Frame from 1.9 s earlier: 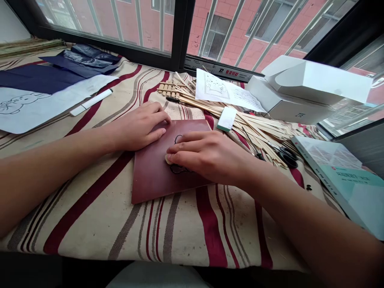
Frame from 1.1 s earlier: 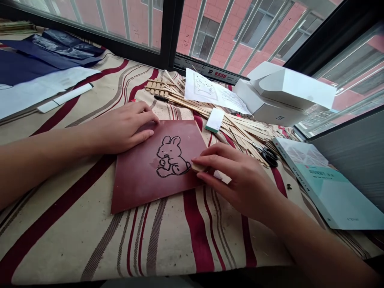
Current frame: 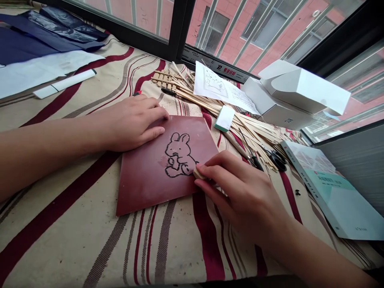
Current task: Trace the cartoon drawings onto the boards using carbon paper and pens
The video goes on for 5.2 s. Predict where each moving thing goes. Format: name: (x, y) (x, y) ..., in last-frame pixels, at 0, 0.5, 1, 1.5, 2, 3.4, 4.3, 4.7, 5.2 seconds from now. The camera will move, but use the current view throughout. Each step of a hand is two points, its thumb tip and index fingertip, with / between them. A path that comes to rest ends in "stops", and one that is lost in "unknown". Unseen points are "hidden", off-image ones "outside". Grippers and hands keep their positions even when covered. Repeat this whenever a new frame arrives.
small beige eraser: (198, 173) (198, 174) (206, 169) (203, 170) (199, 172) (194, 176) (191, 180) (213, 164) (193, 178)
right hand: (205, 175)/(201, 174) (203, 177)/(201, 177) (204, 175)/(201, 177) (202, 176)/(201, 178) (202, 175)/(203, 179) (201, 177)/(199, 178) (199, 180)/(197, 184) (216, 166)/(212, 164) (202, 177)/(202, 184)

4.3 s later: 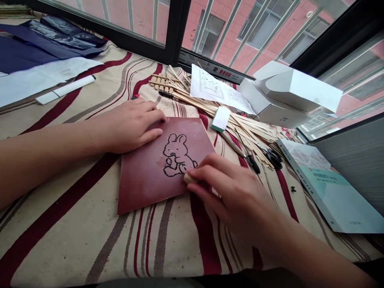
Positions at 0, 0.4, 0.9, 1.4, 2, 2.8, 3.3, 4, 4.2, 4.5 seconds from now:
small beige eraser: (188, 178) (210, 163) (190, 177) (203, 168) (201, 170) (201, 168) (198, 168) (196, 173) (196, 174) (201, 171)
right hand: (196, 178)/(194, 182) (213, 164)/(209, 163) (199, 175)/(199, 182) (203, 173)/(202, 180) (201, 176)/(200, 182) (199, 174)/(200, 179) (204, 169)/(204, 168) (207, 173)/(198, 178) (205, 174)/(198, 180) (207, 171)/(198, 178)

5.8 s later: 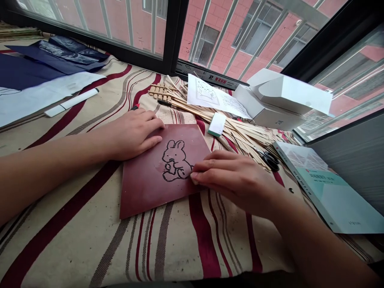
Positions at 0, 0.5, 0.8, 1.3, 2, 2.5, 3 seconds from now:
square wooden board with a maroon rabbit-drawing face: (167, 168) (167, 168) (167, 168) (167, 168) (174, 162) hidden (168, 129)
small beige eraser: (194, 178) (195, 179) (191, 181) (214, 154) hidden hidden (224, 146)
left hand: (162, 138)/(161, 131) (161, 138)/(161, 131) (161, 138)/(161, 132) (160, 138)/(161, 132) (162, 127)/(156, 123) (161, 77)/(163, 69) (147, 97)/(170, 126)
right hand: (202, 178)/(195, 179) (202, 181)/(194, 182) (203, 179)/(194, 180) (218, 154)/(212, 157) (222, 145)/(217, 136) (317, 87)/outside (138, 211)/(112, 150)

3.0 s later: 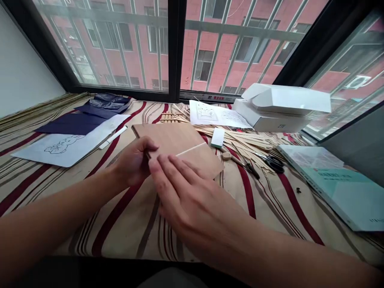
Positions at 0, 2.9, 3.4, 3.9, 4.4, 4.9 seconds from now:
square wooden board with a maroon rabbit-drawing face: (177, 152) (225, 189) (195, 178) stops
dark blue carbon paper sheet: (96, 111) (198, 180) (198, 177) (190, 183) (185, 177) (168, 137)
black-handled scissors: (272, 162) (272, 162) (271, 160) (295, 163) (248, 117) (250, 152)
left hand: (164, 134)/(180, 146) (215, 129)/(194, 132) (203, 216)/(209, 194) (188, 157)/(188, 137) (183, 144)/(186, 133) (152, 113)/(144, 106)
right hand: (165, 198)/(150, 167) (214, 158)/(206, 131) (280, 165)/(261, 156) (300, 167)/(287, 157) (244, 125)/(226, 123) (262, 141)/(233, 161)

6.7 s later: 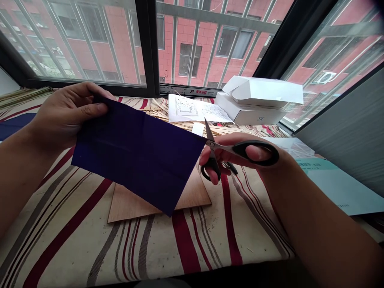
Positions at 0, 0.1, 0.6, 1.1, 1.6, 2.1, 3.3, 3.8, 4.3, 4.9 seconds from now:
dark blue carbon paper sheet: (138, 154) (139, 153) (146, 144) (155, 140) (174, 158) (156, 151) (146, 156) (147, 155) (149, 156) (152, 154)
black-handled scissors: (221, 150) (220, 148) (223, 147) (213, 140) (216, 176) (212, 180) (213, 181) (208, 191) (210, 188) (208, 185)
left hand: (110, 110)/(107, 100) (111, 111)/(108, 101) (110, 109)/(106, 96) (127, 106)/(118, 70) (174, 152)/(179, 152) (171, 164)/(166, 172) (176, 173)/(173, 173) (183, 177)/(173, 183) (181, 176)/(173, 183) (183, 175)/(178, 176)
right hand: (254, 151)/(204, 163) (251, 151)/(206, 161) (252, 152)/(209, 162) (224, 145)/(198, 151) (212, 192)/(196, 175) (218, 188)/(199, 179) (222, 189)/(203, 183) (214, 198)/(203, 192) (218, 194)/(210, 192) (215, 190)/(204, 188)

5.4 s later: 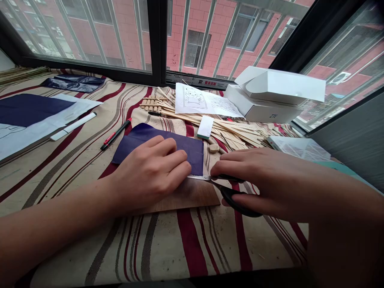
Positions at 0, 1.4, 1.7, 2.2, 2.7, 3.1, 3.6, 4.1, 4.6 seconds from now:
dark blue carbon paper sheet: (161, 146) (166, 148) (167, 148) (166, 149) (168, 149) (170, 148) (171, 149) stops
right hand: (231, 192)/(219, 188) (233, 191)/(222, 189) (233, 196)/(223, 192) (228, 193)/(223, 192) (225, 192)/(217, 190) (225, 191)/(221, 192) (226, 192)/(220, 191) (226, 193)/(224, 194) (220, 187)/(213, 189)

